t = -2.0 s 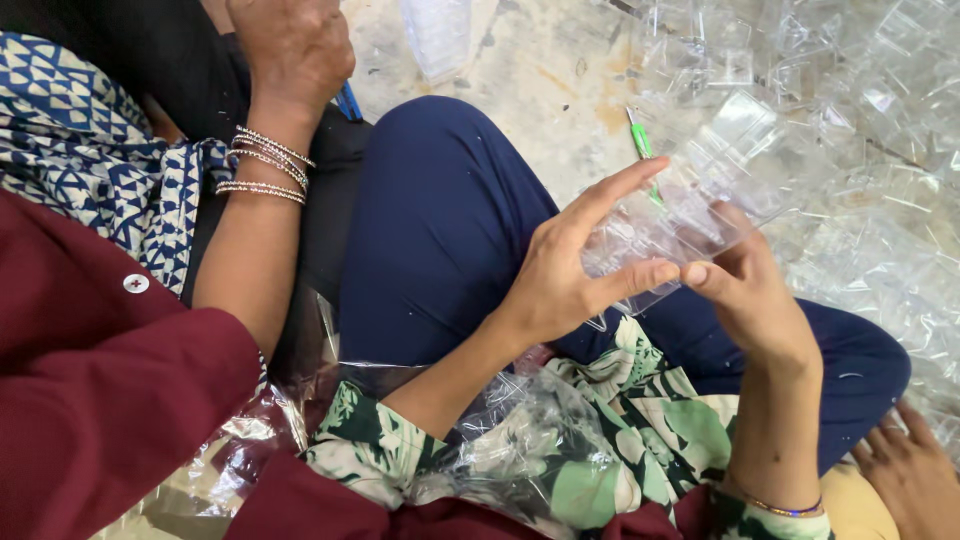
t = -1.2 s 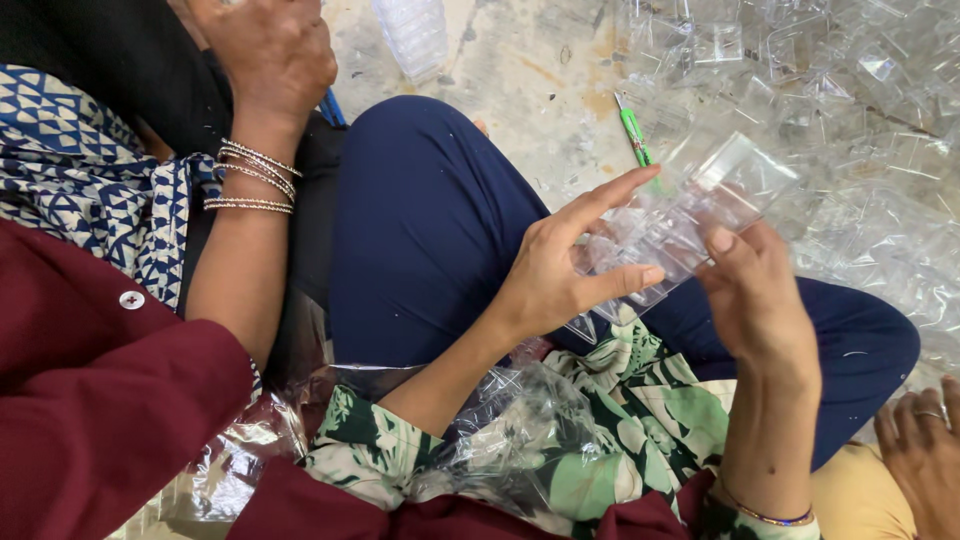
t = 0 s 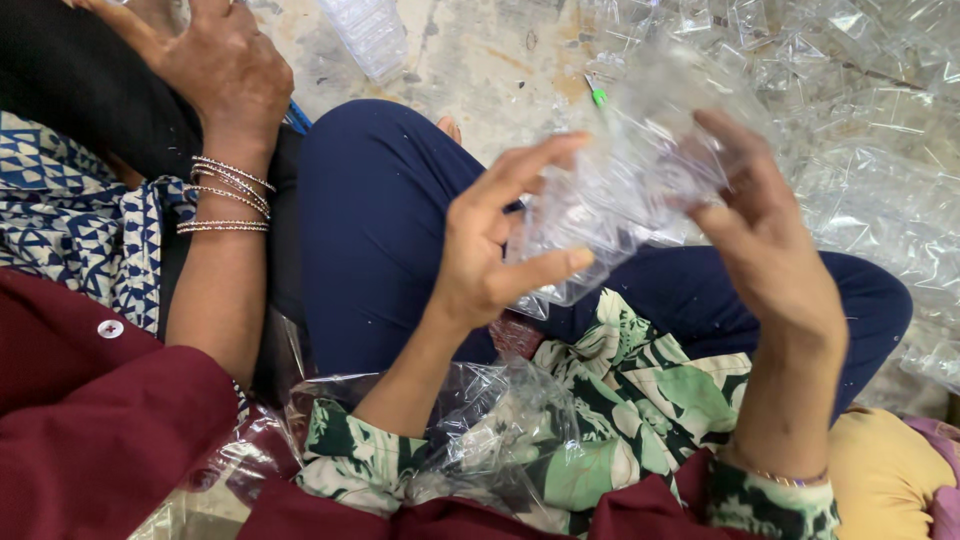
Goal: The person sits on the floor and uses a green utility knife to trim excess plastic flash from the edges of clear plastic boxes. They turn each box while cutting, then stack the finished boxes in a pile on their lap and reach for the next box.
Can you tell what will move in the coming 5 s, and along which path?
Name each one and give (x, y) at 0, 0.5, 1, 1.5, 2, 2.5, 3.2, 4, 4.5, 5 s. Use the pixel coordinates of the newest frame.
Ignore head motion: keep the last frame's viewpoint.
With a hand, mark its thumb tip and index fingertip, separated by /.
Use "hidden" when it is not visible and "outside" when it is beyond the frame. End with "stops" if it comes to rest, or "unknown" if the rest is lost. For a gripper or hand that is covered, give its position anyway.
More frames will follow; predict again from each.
long stack of clear plastic boxes: (622, 187) (606, 195) (665, 205) (668, 220) (740, 202) (743, 206) (793, 202) (735, 229) (742, 284) (697, 338)
left hand: (585, 261)/(576, 156) (567, 255)/(557, 136) (595, 270)/(595, 168) (606, 291)/(629, 193) (616, 292)/(641, 189) (569, 200)/(625, 165) (612, 270)/(627, 188) (640, 316)/(650, 211) (648, 354)/(663, 232) (646, 404)/(684, 295)
right hand: (696, 229)/(702, 130) (619, 204)/(625, 162) (791, 194)/(818, 130) outside (849, 212)/(891, 148) (910, 216)/(919, 153) (908, 221)/outside (809, 255)/(872, 151) (790, 293)/(838, 177) (465, 39)/outside

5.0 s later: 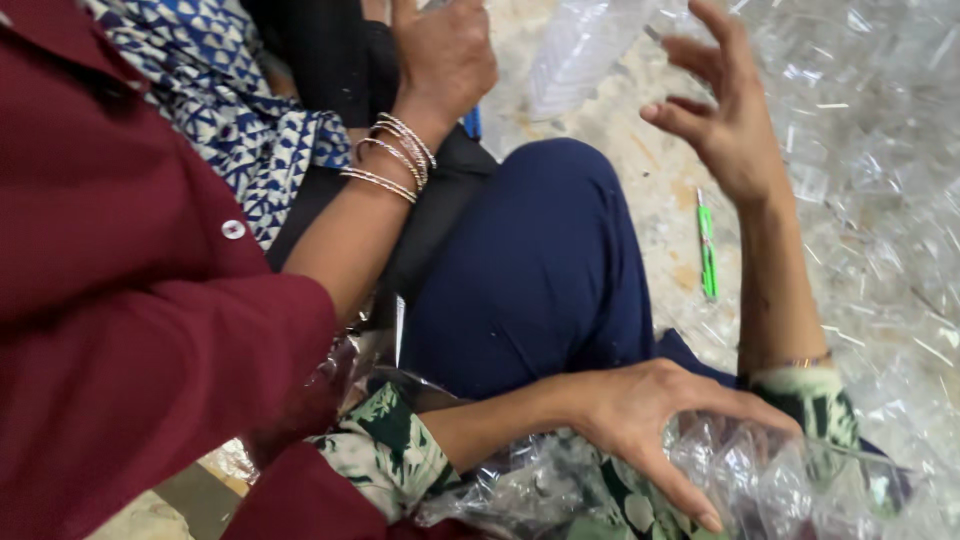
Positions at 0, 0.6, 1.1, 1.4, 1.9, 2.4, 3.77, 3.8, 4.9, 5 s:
long stack of clear plastic boxes: (780, 480) (765, 469) (768, 463) (764, 463) (771, 471) (778, 395) (787, 405) (782, 410) (818, 450) (831, 455)
clear plastic bag: (518, 483) (518, 483) (518, 483) (518, 483) (518, 483) (518, 483) (518, 483) (518, 483) (483, 368) (488, 357)
few nested clear plastic boxes: hidden hidden hidden (634, 23) (721, 23) outside hidden hidden hidden hidden
left hand: (707, 521)/(776, 435) (693, 512)/(776, 434) (695, 510)/(769, 433) (693, 513)/(775, 432) (696, 516)/(764, 429) (687, 448)/(715, 341) (702, 373)/(743, 324) (695, 379)/(735, 334) outside/(723, 379) (730, 539)/(763, 367)
right hand: (642, 117)/(700, 10) (605, 71)/(618, 3) (606, 62)/(626, 2) (605, 61)/outside (774, 25)/outside outside (710, 428)/(800, 378) (704, 433)/(785, 380) (680, 479)/(799, 396) (694, 480)/(814, 401)

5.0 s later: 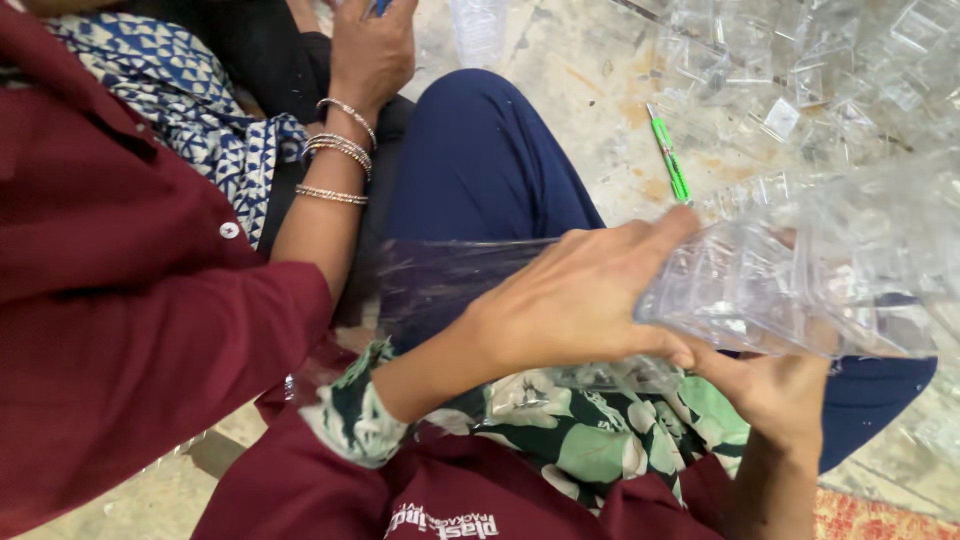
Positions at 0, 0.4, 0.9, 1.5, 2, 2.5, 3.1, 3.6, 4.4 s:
long stack of clear plastic boxes: (787, 285) (805, 261) (913, 307) outside (953, 370) (935, 366) (938, 377) (913, 389) (751, 413)
clear plastic bag: (480, 293) (514, 275) (588, 218) (652, 249) (744, 183) (811, 252) (787, 277) (757, 282) (742, 279)
left hand: (692, 365)/(691, 214) (739, 340)/(770, 196) (804, 235)/(872, 238) (704, 385)/(741, 384) (750, 335)/(816, 224) (744, 251)/(769, 240) (757, 259)/(780, 251) (670, 257)/(735, 249) (670, 321)/(766, 280)
right hand: (675, 345)/(765, 244) (737, 319)/(820, 243) (901, 345)/(915, 328) (916, 377)/outside (889, 375)/outside (878, 370)/outside (910, 385)/outside (857, 411)/(934, 377) (774, 505)/(821, 429)

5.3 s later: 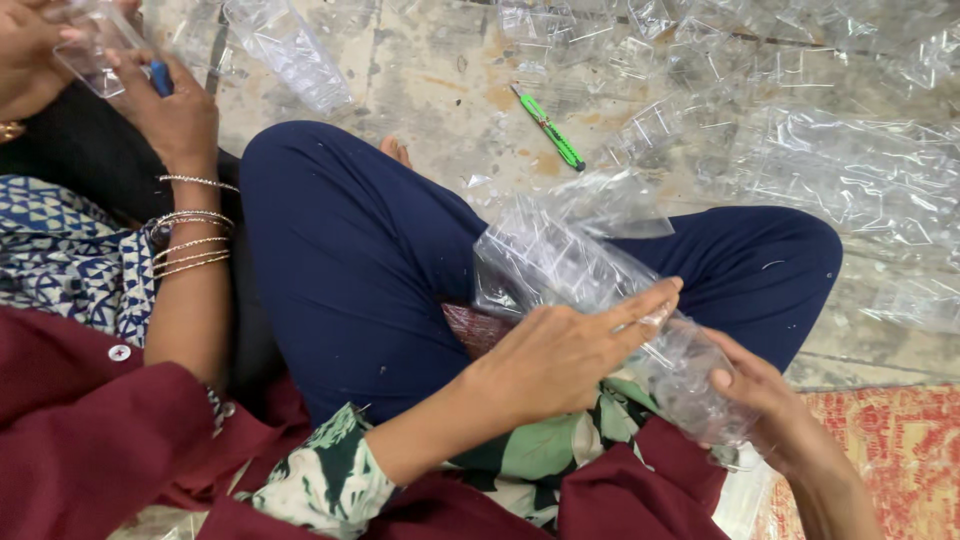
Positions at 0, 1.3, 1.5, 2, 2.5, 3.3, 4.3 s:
long stack of clear plastic boxes: (615, 307) (606, 285) (605, 278) (583, 275) (573, 243) (444, 237) (561, 287)
short stack of clear plastic boxes: (293, 52) (293, 52) (293, 52) (293, 52) (293, 52) (293, 52) (586, 111)
clear plastic bag: (578, 247) (584, 240) (598, 260) (619, 288) (637, 254) (469, 211) (582, 264)
left hand: (589, 359)/(662, 303) (596, 357)/(681, 311) (627, 397)/(733, 362) (672, 476)/(757, 464) (656, 363)/(760, 319) (147, 178)/(146, 161) (535, 216)/(477, 135)
right hand: (712, 372)/(687, 334) (652, 401)/(677, 332) (674, 379)/(671, 338) (610, 367)/(616, 293) (628, 338)/(612, 271) (365, 101)/outside (601, 175)/(591, 99)

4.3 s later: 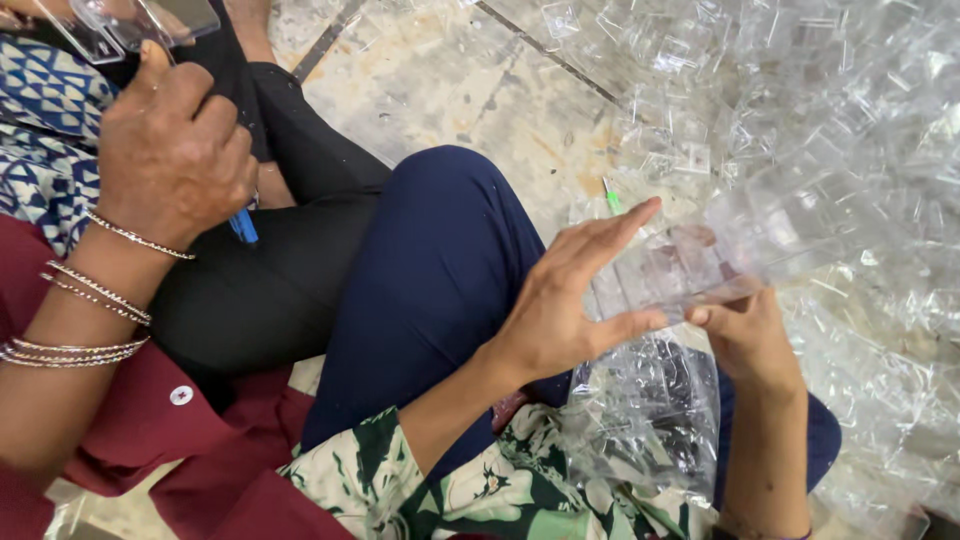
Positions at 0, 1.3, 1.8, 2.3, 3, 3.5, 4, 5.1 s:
short stack of clear plastic boxes: (705, 255) (662, 307) (667, 220) (561, 188) stops
single clear plastic box: hidden hidden hidden hidden hidden (689, 128) (697, 223) (655, 343)
left hand: (618, 323)/(608, 234) (662, 355)/(634, 253) (648, 297)/(626, 218) (635, 301)/(655, 306) (630, 492)/(669, 429) (663, 415)/(673, 380) (616, 278)/(614, 240) (620, 343)/(650, 314)
right hand: (689, 312)/(691, 236) (674, 333)/(677, 268) (628, 265)/(663, 203) (531, 229)/(555, 175) (617, 104)/(649, 72) (664, 149)/(713, 90) (722, 266)/(715, 191) (716, 341)/(686, 321)

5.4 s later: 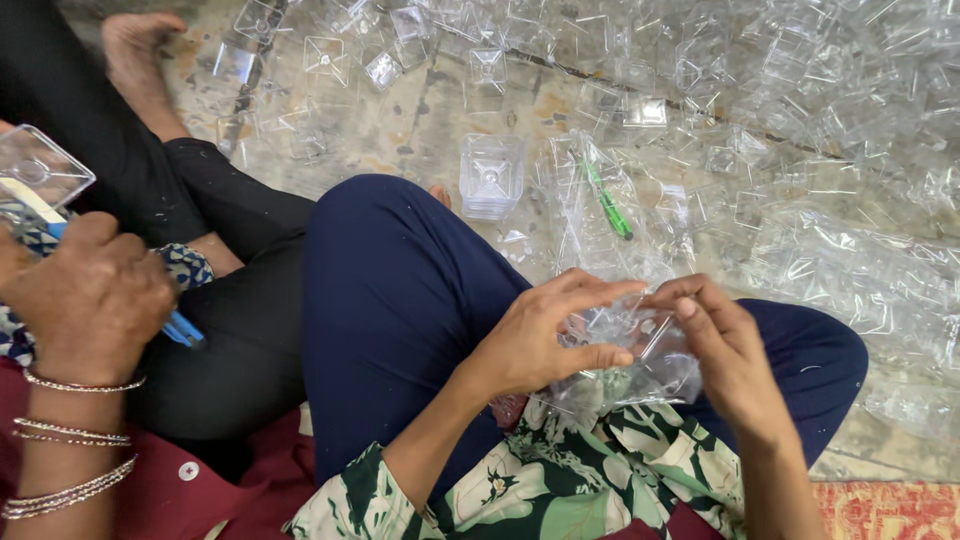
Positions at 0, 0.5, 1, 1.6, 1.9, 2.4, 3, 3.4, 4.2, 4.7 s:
single clear plastic box: (630, 327) (618, 330) (630, 340) (666, 311) (669, 364) (604, 316) (655, 326) (654, 319) (626, 347) (635, 328)
left hand: (633, 369)/(641, 278) (618, 356)/(628, 294) (624, 362)/(632, 293) (585, 271)/(595, 247) (542, 244)/(577, 242) (568, 258)/(584, 237) (604, 296)/(617, 256) (593, 286)/(606, 248) (590, 292)/(598, 291) (580, 285)/(596, 278)
right hand: (685, 302)/(657, 301) (659, 331)/(647, 311) (692, 287)/(693, 273) (697, 325)/(700, 266) (715, 345)/(668, 319) (634, 325)/(637, 286) (701, 298)/(619, 296) (692, 297)/(611, 294) (677, 323)/(593, 310) (666, 309)/(591, 308)

